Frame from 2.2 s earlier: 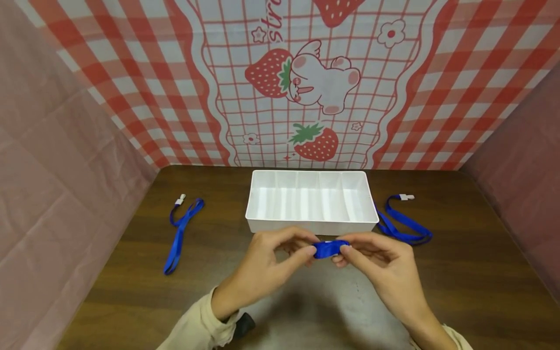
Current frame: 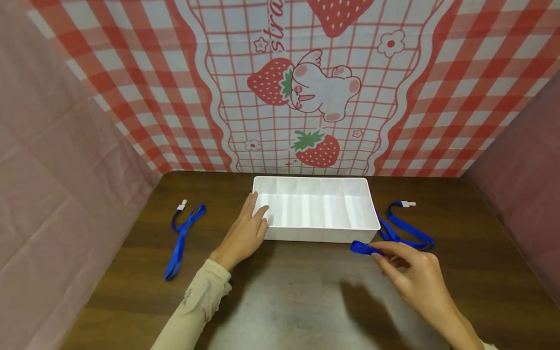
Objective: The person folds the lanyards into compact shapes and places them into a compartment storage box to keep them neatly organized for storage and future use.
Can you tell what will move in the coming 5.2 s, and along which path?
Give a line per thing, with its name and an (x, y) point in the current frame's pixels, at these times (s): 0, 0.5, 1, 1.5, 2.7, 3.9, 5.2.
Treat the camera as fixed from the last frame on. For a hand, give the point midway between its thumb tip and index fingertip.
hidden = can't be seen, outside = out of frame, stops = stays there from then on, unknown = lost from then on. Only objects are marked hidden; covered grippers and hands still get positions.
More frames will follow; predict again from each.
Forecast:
blue lanyard with white clip: (366, 249) (376, 241) (373, 229) (356, 219) (352, 228) (357, 228) (357, 228)
blue lanyard with white clip: (409, 229) (409, 229) (409, 229) (409, 229) (409, 229) (409, 229) (397, 243)
white compartment storage box: (316, 208) (314, 216) (315, 224) stops
left hand: (272, 212) (266, 217) (266, 224) (266, 224) (266, 228) (267, 232) (269, 224)
right hand: (376, 251) (386, 245) (383, 231) (366, 219) (358, 234) (401, 202) (410, 208)

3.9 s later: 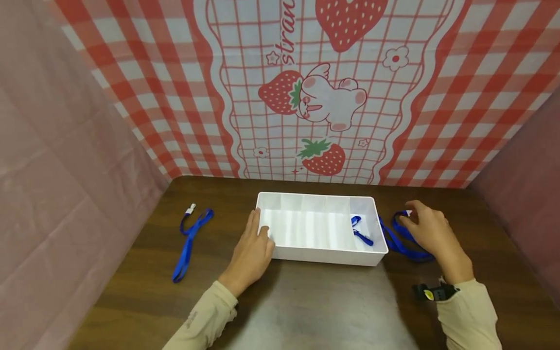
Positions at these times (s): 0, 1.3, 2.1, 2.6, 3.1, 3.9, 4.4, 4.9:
blue lanyard with white clip: (403, 241) (402, 243) (424, 234) hidden hidden (450, 246) (431, 253) (397, 264)
left hand: (274, 236) (276, 228) (345, 223) (365, 217) (379, 232) (343, 225) (333, 229) (324, 238)
right hand: (406, 210) (415, 216) (418, 204) (406, 205) (408, 216) (406, 229) (398, 241) (386, 253)

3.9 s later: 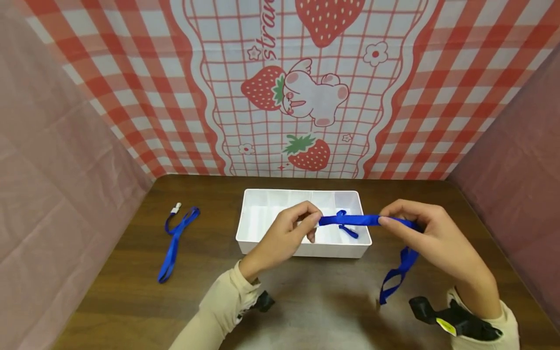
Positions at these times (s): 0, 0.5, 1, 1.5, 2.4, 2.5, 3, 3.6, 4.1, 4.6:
blue lanyard with white clip: (398, 230) (388, 236) (365, 247) (333, 279) (332, 285) (332, 287) (332, 292) (329, 287) (326, 280) (322, 273)
left hand: (326, 219) (315, 224) (307, 232) (305, 252) (294, 268) (292, 271) (287, 283) (280, 273) (274, 273) (268, 270)
right hand: (385, 221) (379, 233) (367, 245) (335, 259) (297, 275) (296, 277) (296, 289) (301, 280) (305, 279) (312, 277)

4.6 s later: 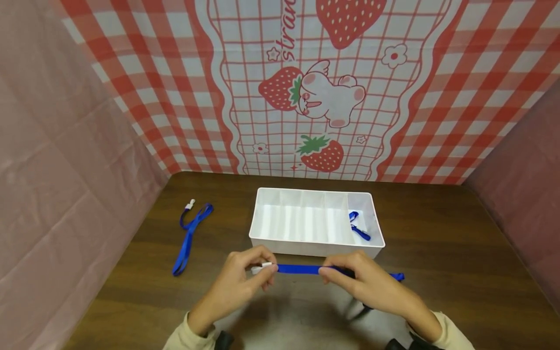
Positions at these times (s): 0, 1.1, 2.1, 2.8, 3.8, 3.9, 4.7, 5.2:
blue lanyard with white clip: (339, 272) (330, 273) (328, 274) (329, 271) stops
left hand: (284, 268) (271, 263) (265, 262) (260, 260) (249, 256) (248, 256) (242, 256) (238, 256)
right hand: (327, 276) (338, 279) (351, 281) (364, 281) (381, 280) (384, 280) (399, 282) (409, 284)

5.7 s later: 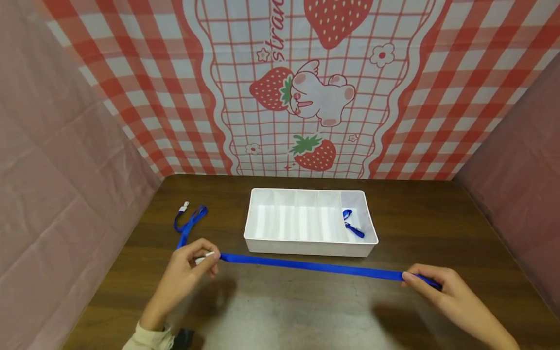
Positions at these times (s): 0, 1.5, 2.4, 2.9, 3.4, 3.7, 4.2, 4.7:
blue lanyard with white clip: (318, 267) (302, 275) (297, 278) (305, 283) (312, 284) (315, 289) (311, 291) (299, 293)
left hand: (225, 254) (205, 273) (203, 273) (226, 261) (240, 264) (248, 265) (258, 265) (271, 263)
right hand: (409, 280) (407, 270) (405, 275) (404, 276) (404, 273) (400, 275) (392, 274) (372, 269)

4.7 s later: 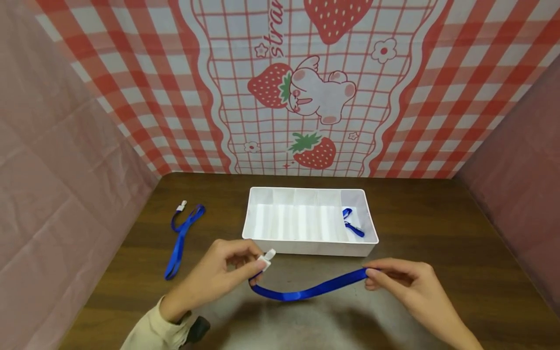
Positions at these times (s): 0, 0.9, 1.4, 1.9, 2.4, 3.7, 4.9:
blue lanyard with white clip: (298, 296) (292, 288) (302, 294) (313, 271) (319, 272) (319, 258) (316, 251)
left hand: (270, 266) (308, 263) (327, 272) (334, 264) (341, 276) (331, 261) (304, 256)
right hand: (373, 271) (346, 258) (335, 265) (339, 260) (344, 255) (352, 246) (371, 242)

